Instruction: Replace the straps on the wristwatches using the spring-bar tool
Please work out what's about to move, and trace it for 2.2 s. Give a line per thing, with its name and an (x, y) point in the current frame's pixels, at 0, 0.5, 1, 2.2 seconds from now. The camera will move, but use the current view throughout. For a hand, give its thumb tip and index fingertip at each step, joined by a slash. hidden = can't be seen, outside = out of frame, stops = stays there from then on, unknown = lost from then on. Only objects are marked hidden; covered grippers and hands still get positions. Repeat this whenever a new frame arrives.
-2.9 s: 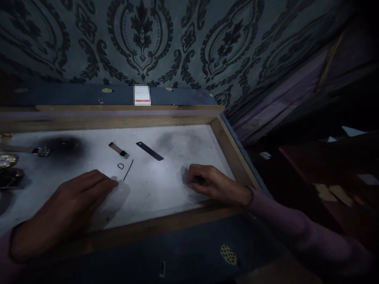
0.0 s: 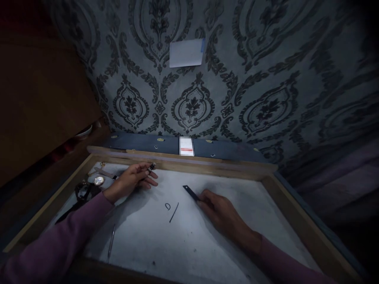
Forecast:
black snap-off knife blade: (192, 195) (183, 179) (165, 192) hidden
black and tan watch strap with buckle: (150, 168) (139, 158) (132, 151) (98, 157)
left hand: (154, 171)/(153, 168) (143, 160)/(140, 161) (133, 153)/(131, 153) (98, 159)/(100, 161)
right hand: (201, 202)/(203, 208) (191, 181)/(189, 186) (173, 189)/(176, 196) (142, 175)/(140, 179)

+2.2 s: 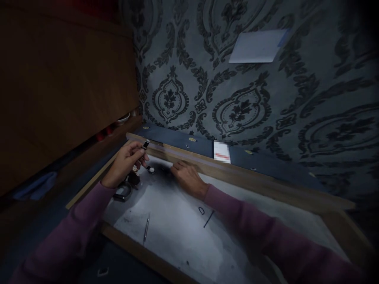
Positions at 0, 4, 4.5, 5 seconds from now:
black snap-off knife blade: hidden (284, 258) outside (224, 247)
black and tan watch strap with buckle: (144, 147) hidden hidden (169, 176)
right hand: (176, 173)/(173, 176) (300, 279)/(300, 281) outside (239, 256)/(243, 276)

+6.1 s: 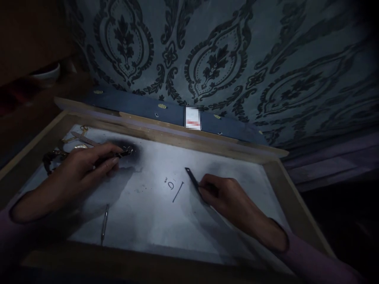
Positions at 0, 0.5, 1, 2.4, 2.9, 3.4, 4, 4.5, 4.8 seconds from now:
black snap-off knife blade: (195, 183) (141, 176) (193, 179) (196, 162) (192, 160) (191, 160) (189, 165) (191, 163) (190, 165)
black and tan watch strap with buckle: (121, 153) (112, 150) (108, 141) (153, 185) stops
left hand: (117, 161)/(123, 156) (109, 157)/(117, 153) (104, 148)/(107, 144) (95, 243)/(103, 238) (94, 224)/(96, 222) (95, 236)/(102, 231) (119, 233)/(122, 226) (161, 230)/(162, 220) (162, 235)/(166, 228)
right hand: (202, 188)/(202, 196) (149, 191)/(147, 193) (196, 187)/(201, 191) (213, 176)/(207, 178) (205, 175)/(201, 173) (206, 176)/(203, 177) (209, 182)/(204, 183) (213, 179)/(207, 177) (206, 191)/(199, 189)

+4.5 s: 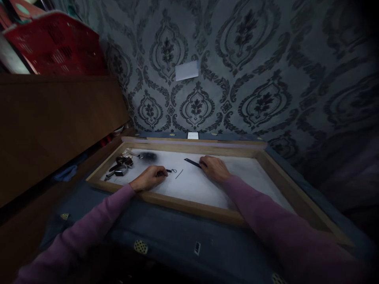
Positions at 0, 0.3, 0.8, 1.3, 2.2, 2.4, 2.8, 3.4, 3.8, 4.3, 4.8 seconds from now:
black and tan watch strap with buckle: (167, 170) (167, 170) (167, 170) (167, 170) (167, 170) (169, 172) (172, 171) (177, 175) (176, 171) (170, 164) (164, 158)
silver spring-bar tool: hidden hidden (174, 180) (181, 176) (191, 168) (192, 169) (190, 170) (190, 174) (190, 176) (192, 171) (189, 168)
left hand: (165, 178)/(167, 178) (166, 179)/(169, 180) (172, 181)/(171, 180) (177, 182)/(176, 179) (165, 168)/(165, 166) (166, 169)/(167, 170) (172, 169)/(171, 169) (173, 170)/(173, 173) (171, 168)/(174, 167) (170, 160)/(168, 162) (168, 154)/(163, 156)
right hand: (202, 164)/(200, 166) (193, 166)/(191, 168) (177, 180)/(176, 184) (176, 177)/(180, 187) (187, 155)/(191, 163) (188, 154)/(191, 165) (181, 162)/(181, 170) (179, 167)/(183, 174) (179, 166)/(185, 174) (182, 165)/(184, 172) (186, 164)/(185, 163)

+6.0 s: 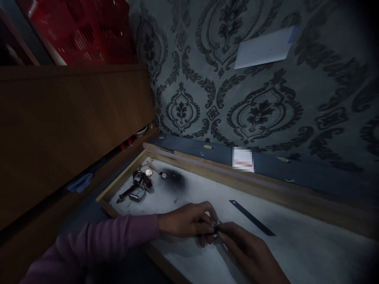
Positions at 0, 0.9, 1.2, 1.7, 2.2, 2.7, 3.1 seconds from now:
black and tan watch strap with buckle: (216, 227) (204, 228) stops
small silver watch with one tan strap: (162, 174) hidden hidden (214, 218) (223, 228) stops
left hand: (222, 231)/(215, 223) (164, 177)/(167, 176) (165, 178)/(168, 179) (207, 212)/(205, 214) (222, 244)/(211, 236) (135, 180)/(137, 182) (129, 195)/(134, 195)
right hand: (217, 231)/(212, 235) (218, 234)/(219, 242) (219, 235)/(219, 242) (218, 231)/(215, 227) (222, 229)/(226, 246) (231, 217)/(236, 241) (226, 219)/(231, 239)

